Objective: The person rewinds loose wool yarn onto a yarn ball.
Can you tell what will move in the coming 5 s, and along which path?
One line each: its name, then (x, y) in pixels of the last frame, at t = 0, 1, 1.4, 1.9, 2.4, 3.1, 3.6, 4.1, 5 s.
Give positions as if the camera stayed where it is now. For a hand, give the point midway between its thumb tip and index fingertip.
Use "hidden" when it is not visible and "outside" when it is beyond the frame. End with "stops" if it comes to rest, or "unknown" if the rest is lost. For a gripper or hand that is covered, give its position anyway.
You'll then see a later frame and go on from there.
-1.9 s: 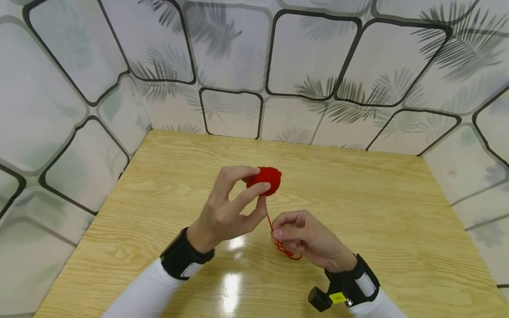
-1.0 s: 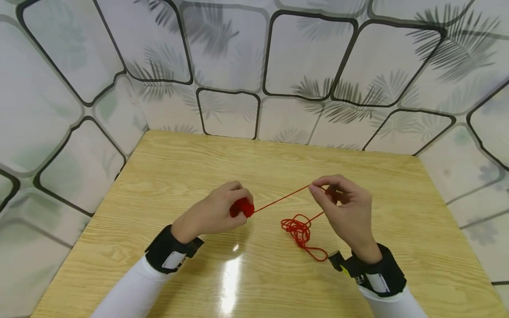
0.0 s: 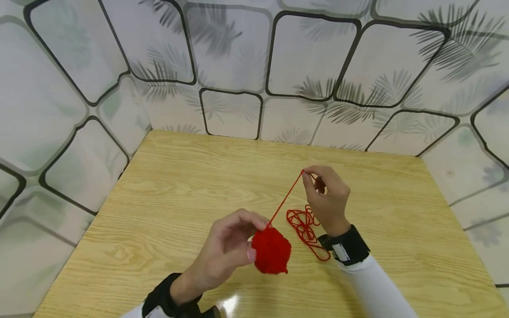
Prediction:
red yarn ball: (271, 251) (260, 170) (255, 197) (257, 241) (284, 254) (235, 163) (237, 153) (248, 191) (221, 185)
left hand: (263, 238) (260, 173) (260, 198) (261, 236) (275, 240) (223, 162) (233, 155) (248, 191) (218, 178)
right hand: (303, 173) (283, 217) (309, 191) (313, 170) (294, 177) (275, 217) (289, 226) (330, 192) (294, 190)

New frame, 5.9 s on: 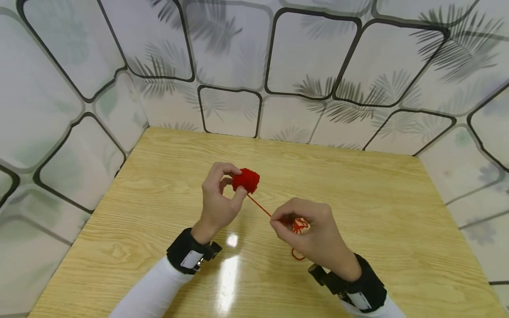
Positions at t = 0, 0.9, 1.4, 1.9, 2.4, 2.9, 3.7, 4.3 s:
red yarn ball: (246, 181) (259, 224) (259, 227) (252, 187) (253, 156) (257, 186) (284, 205) (274, 162)
left hand: (241, 179) (255, 212) (256, 218) (244, 184) (252, 160) (261, 191) (280, 204) (275, 163)
right hand: (273, 222) (280, 187) (283, 184) (281, 199) (280, 223) (304, 219) (283, 187) (274, 219)

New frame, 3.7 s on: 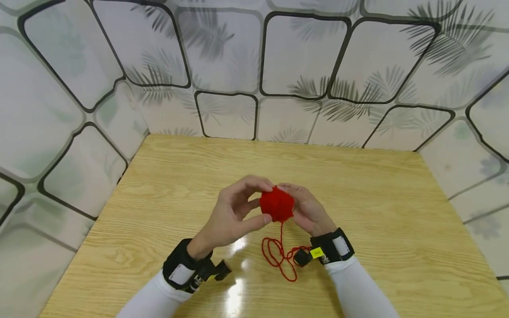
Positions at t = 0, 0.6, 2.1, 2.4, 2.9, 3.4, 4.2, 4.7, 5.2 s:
red yarn ball: (277, 204) (268, 163) (272, 182) (261, 169) (261, 187) (263, 219) (261, 184) (253, 168) (270, 198)
left hand: (273, 203) (269, 164) (268, 183) (261, 171) (262, 189) (264, 221) (254, 186) (250, 169) (272, 197)
right hand: (279, 187) (270, 219) (269, 201) (272, 216) (293, 224) (333, 174) (270, 203) (279, 226) (314, 211)

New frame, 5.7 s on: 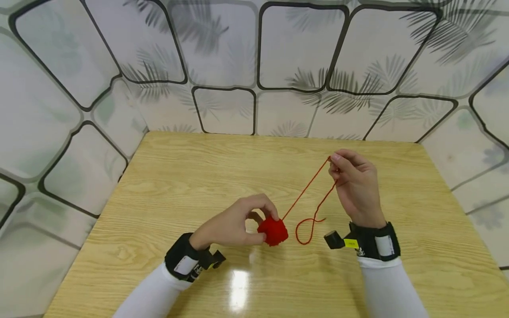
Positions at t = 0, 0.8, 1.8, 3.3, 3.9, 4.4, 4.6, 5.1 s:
red yarn ball: (273, 231) (257, 169) (272, 222) (268, 211) (258, 201) (247, 177) (249, 177) (250, 170)
left hand: (272, 227) (253, 171) (270, 216) (269, 207) (252, 193) (239, 172) (242, 170) (248, 168)
right hand: (332, 155) (277, 217) (313, 168) (294, 191) (294, 185) (270, 210) (269, 209) (274, 211)

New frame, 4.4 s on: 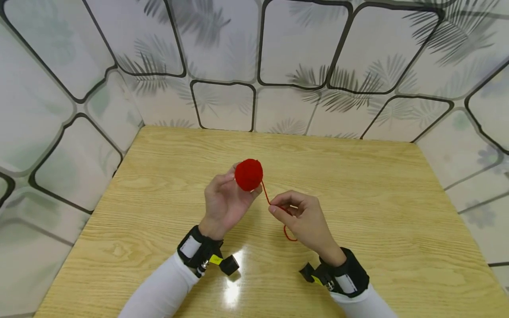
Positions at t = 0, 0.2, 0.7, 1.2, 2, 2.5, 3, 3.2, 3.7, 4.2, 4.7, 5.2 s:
red yarn ball: (249, 175) (251, 176) (251, 168) (268, 200) (284, 202) (249, 167) (277, 205) (281, 214) (270, 180) (271, 179) (275, 187) (279, 192)
left hand: (240, 170) (244, 168) (249, 166) (270, 197) (282, 198) (248, 165) (276, 198) (280, 205) (262, 176) (266, 177) (271, 185) (277, 193)
right hand: (270, 208) (271, 208) (275, 209) (289, 174) (267, 194) (276, 202) (295, 173) (293, 176) (279, 195) (279, 197) (281, 193) (275, 192)

